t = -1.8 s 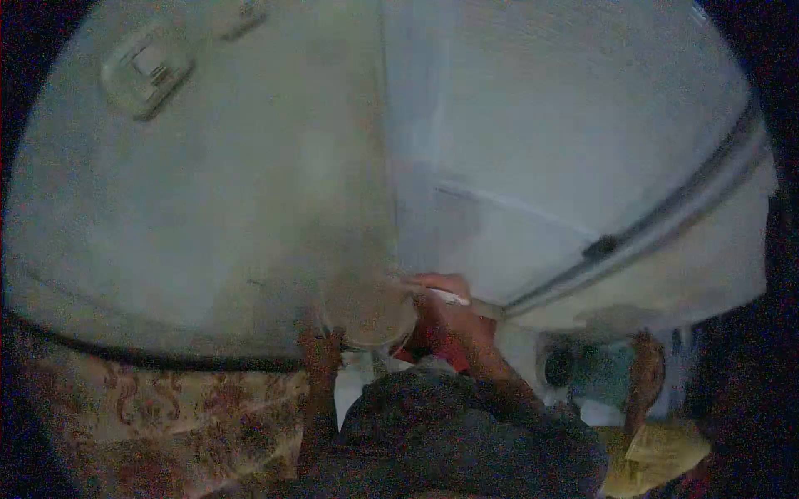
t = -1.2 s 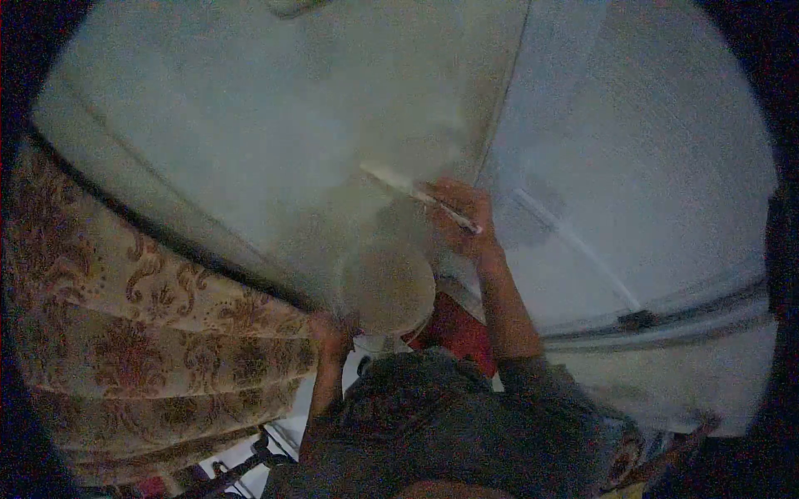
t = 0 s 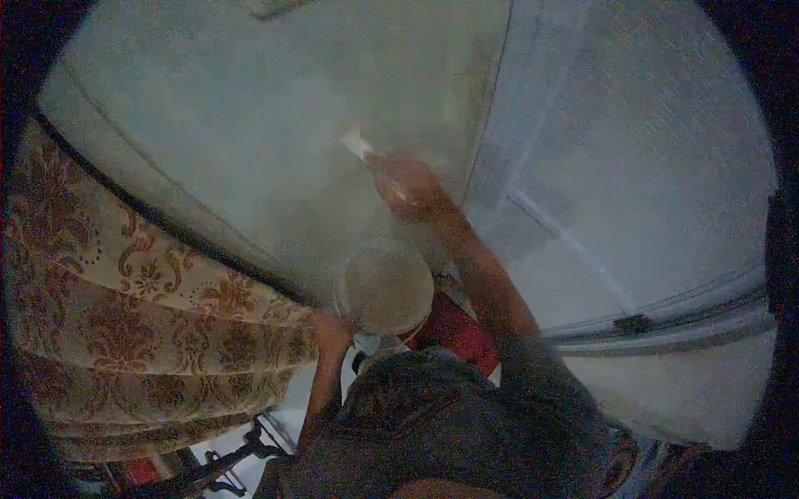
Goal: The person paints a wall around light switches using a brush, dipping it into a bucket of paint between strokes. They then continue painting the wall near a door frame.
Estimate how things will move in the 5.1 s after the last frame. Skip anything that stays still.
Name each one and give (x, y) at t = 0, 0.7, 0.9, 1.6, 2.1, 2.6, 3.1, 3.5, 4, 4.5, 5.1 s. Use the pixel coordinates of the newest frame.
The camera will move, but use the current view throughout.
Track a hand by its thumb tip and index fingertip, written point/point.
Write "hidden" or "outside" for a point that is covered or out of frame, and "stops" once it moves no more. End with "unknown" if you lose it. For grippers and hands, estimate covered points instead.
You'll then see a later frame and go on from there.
white paint brush: (372, 160) (350, 157) (375, 212) (389, 314) (416, 323) (437, 211) (427, 184) (432, 179) (470, 170) (479, 130) (421, 111)
white and blue paint bucket: (385, 289) (385, 289) (374, 295) (373, 312) (371, 305) (373, 295) (371, 306) (382, 309) (390, 315) (390, 316) (384, 319)
left hand: (354, 310)/(336, 317) (356, 306)/(343, 315) (345, 310)/(329, 311) (345, 334)/(326, 311) (335, 324)/(317, 329) (330, 317)/(335, 331) (344, 328)/(319, 327) (351, 330)/(331, 332) (363, 333)/(345, 343) (360, 334)/(345, 347) (356, 339)/(340, 349)
right hand: (380, 183)/(372, 160) (366, 187)/(355, 160) (382, 227)/(374, 205) (369, 324)/(371, 313) (420, 324)/(415, 314) (467, 220)/(440, 211) (431, 186)/(425, 168) (440, 185)/(433, 162) (466, 180)/(459, 155) (475, 151)/(470, 129) (430, 148)/(422, 119)

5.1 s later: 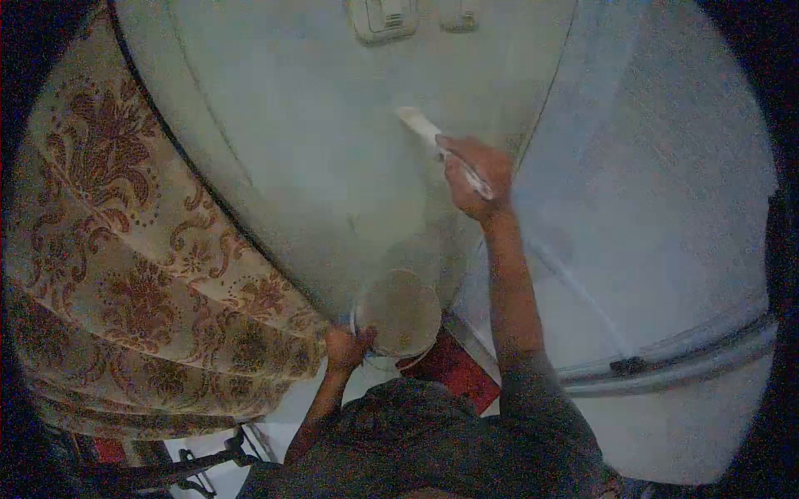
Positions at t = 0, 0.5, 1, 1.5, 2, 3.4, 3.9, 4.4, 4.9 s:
white paint brush: (442, 146) (445, 176) (410, 226) (392, 223) (421, 218) (381, 350) (404, 338) (412, 302) (361, 274)
white and blue paint bucket: (396, 313) (397, 321) (393, 328) (389, 334) (384, 347) (384, 341) (380, 346) (380, 331) (364, 341)
left hand: (373, 330)/(357, 341) (374, 336)/(361, 350) (372, 336)/(353, 350) (368, 349)/(354, 354) (361, 358)/(346, 358) (344, 367)/(336, 364) (346, 364)/(332, 354) (343, 351)/(343, 352) (339, 358)/(334, 363)
right hand: (447, 169)/(442, 151) (453, 187)/(450, 173) (414, 236)/(408, 220) (400, 243)/(396, 228) (424, 226)/(418, 219) (387, 348)/(381, 336) (395, 346)/(391, 336) (442, 310)/(426, 305) (377, 273)/(374, 261)

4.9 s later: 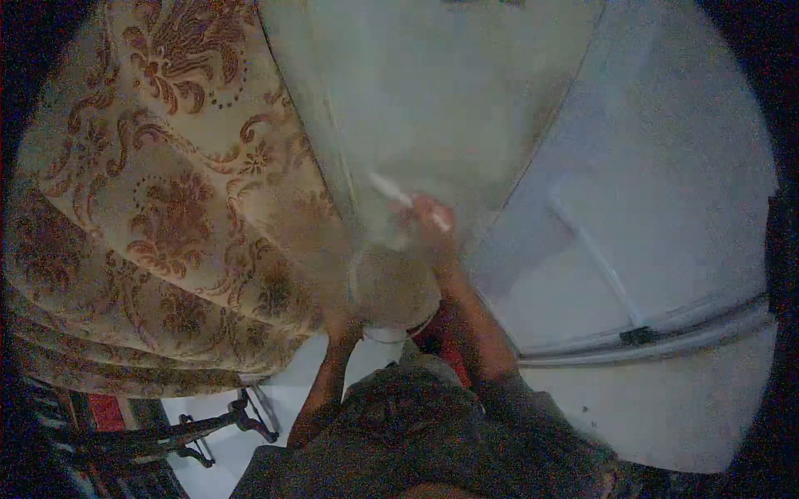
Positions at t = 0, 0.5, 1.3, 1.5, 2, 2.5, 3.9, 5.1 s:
white paint brush: (407, 200) (409, 198) (411, 195) (409, 173) (407, 194) (408, 154) (464, 163) (468, 188)
white and blue paint bucket: (393, 287) (395, 289) (409, 298) (413, 293) (417, 296) (419, 295) (425, 310) (431, 317)
left hand: (365, 305)/(359, 311) (371, 309)/(360, 311) (381, 318)/(373, 319) (385, 314)/(375, 310) (387, 309)/(368, 308) (384, 317)/(383, 311) (397, 329)/(381, 323) (410, 335)/(389, 321)
right hand: (426, 197)/(419, 189) (419, 197)/(410, 193) (416, 209)/(411, 194) (417, 200)/(414, 179) (415, 223)/(409, 204) (416, 196)/(411, 166) (471, 167)/(459, 164) (467, 199)/(461, 188)

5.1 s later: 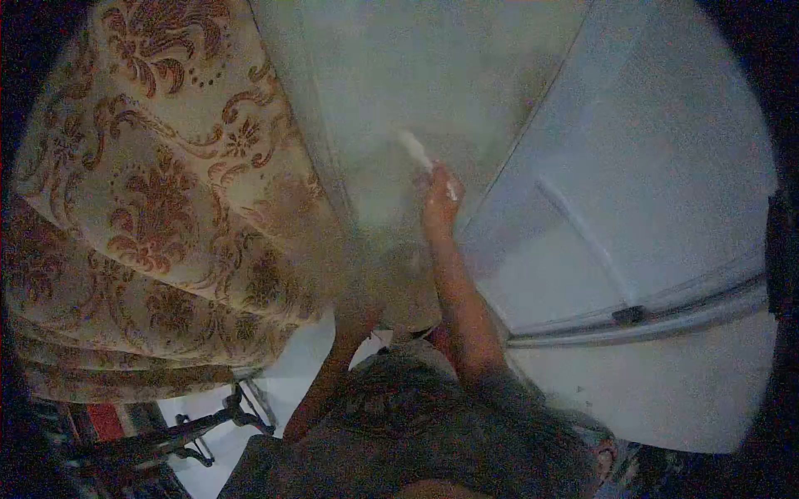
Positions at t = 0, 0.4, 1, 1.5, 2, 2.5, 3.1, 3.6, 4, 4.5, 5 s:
white paint brush: (427, 163) (396, 184) (382, 187) (384, 153) (406, 180) (432, 139) (467, 150) (437, 159) (430, 161) (443, 195) (433, 294)
white and blue paint bucket: (403, 288) (401, 288) (396, 292) (402, 286) (402, 289) (411, 291) (411, 300) (408, 298) (412, 300) (405, 295) (439, 304)
left hand: (385, 307)/(365, 295) (381, 304)/(362, 289) (379, 303)/(360, 283) (381, 301)/(359, 275) (381, 303)/(370, 296) (396, 309)/(374, 277) (389, 311)/(375, 303) (389, 316)/(365, 299) (390, 313)/(369, 302) (386, 310)/(371, 312) (425, 318)/(400, 306)
right hand: (426, 174)/(421, 164) (405, 178)/(395, 179) (381, 196)/(379, 179) (389, 189)/(389, 159) (407, 189)/(405, 167) (432, 164)/(433, 144) (459, 154)/(451, 149) (450, 156)/(437, 160) (444, 154)/(436, 155) (453, 191)/(441, 196) (437, 308)/(435, 300)

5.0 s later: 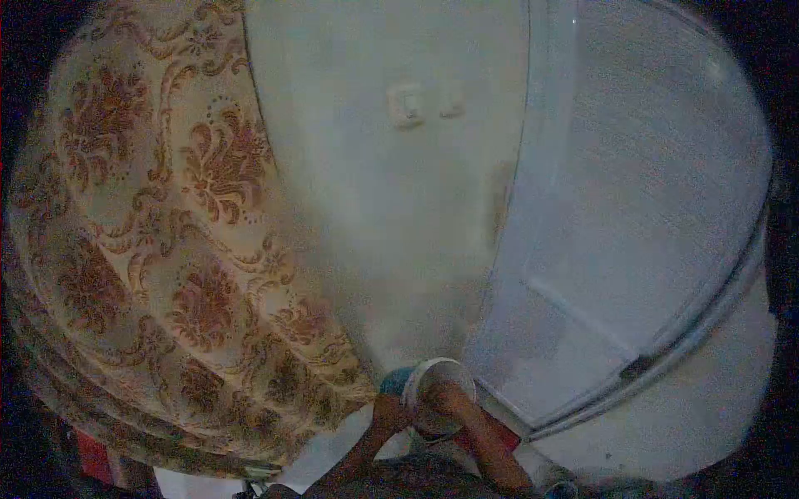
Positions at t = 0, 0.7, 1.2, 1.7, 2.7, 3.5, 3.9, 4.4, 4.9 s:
white paint brush: (431, 393) (502, 385) (459, 380) (472, 367) (492, 380) (496, 384) (514, 198) (458, 114) (492, 76)
white and blue paint bucket: (432, 397) (455, 378) (454, 374) (455, 373) (450, 372) (454, 374) (451, 369) (440, 375) (445, 375)
left hand: (420, 408)/(399, 402) (426, 396)/(413, 403) (429, 394)/(416, 397) (430, 394)/(415, 392) (435, 386)/(420, 377) (438, 388)/(418, 391) (432, 384)/(416, 395) (421, 390)/(402, 377) (429, 389)/(409, 385)
right hand: (436, 404)/(434, 398) (523, 385)/(513, 383) (457, 382)/(454, 377) (468, 364)/(472, 362) (502, 385)/(499, 383) (503, 381)/(500, 381) (549, 209)/(522, 204) (474, 107)/(462, 101) (528, 59)/(497, 70)

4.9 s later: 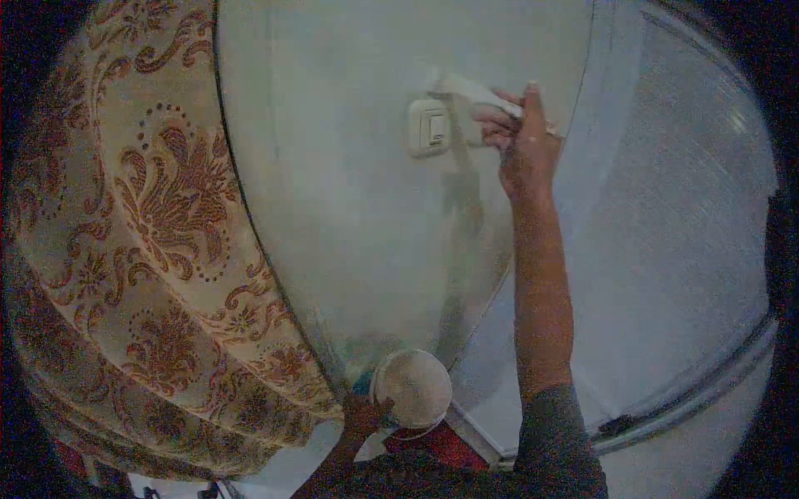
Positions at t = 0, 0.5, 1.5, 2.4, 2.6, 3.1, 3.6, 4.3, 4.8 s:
white paint brush: (492, 100) (481, 104) (443, 99) (467, 78) (439, 100) (441, 146) (437, 163) (447, 165) (441, 201)
left hand: (391, 403)/(372, 397) (395, 403)/(380, 398) (398, 405)/(377, 378) (399, 406)/(378, 406) (399, 406)/(380, 400) (398, 401)/(380, 382) (396, 406)/(379, 403) (397, 405)/(380, 384) (397, 412)/(376, 403)
right hand: (535, 88)/(498, 93) (513, 76)/(470, 88) (458, 76)/(438, 91) (485, 59)/(457, 71) (463, 82)/(439, 90) (455, 115)/(428, 135) (453, 135)/(429, 148) (468, 144)/(441, 150) (456, 187)/(438, 190)

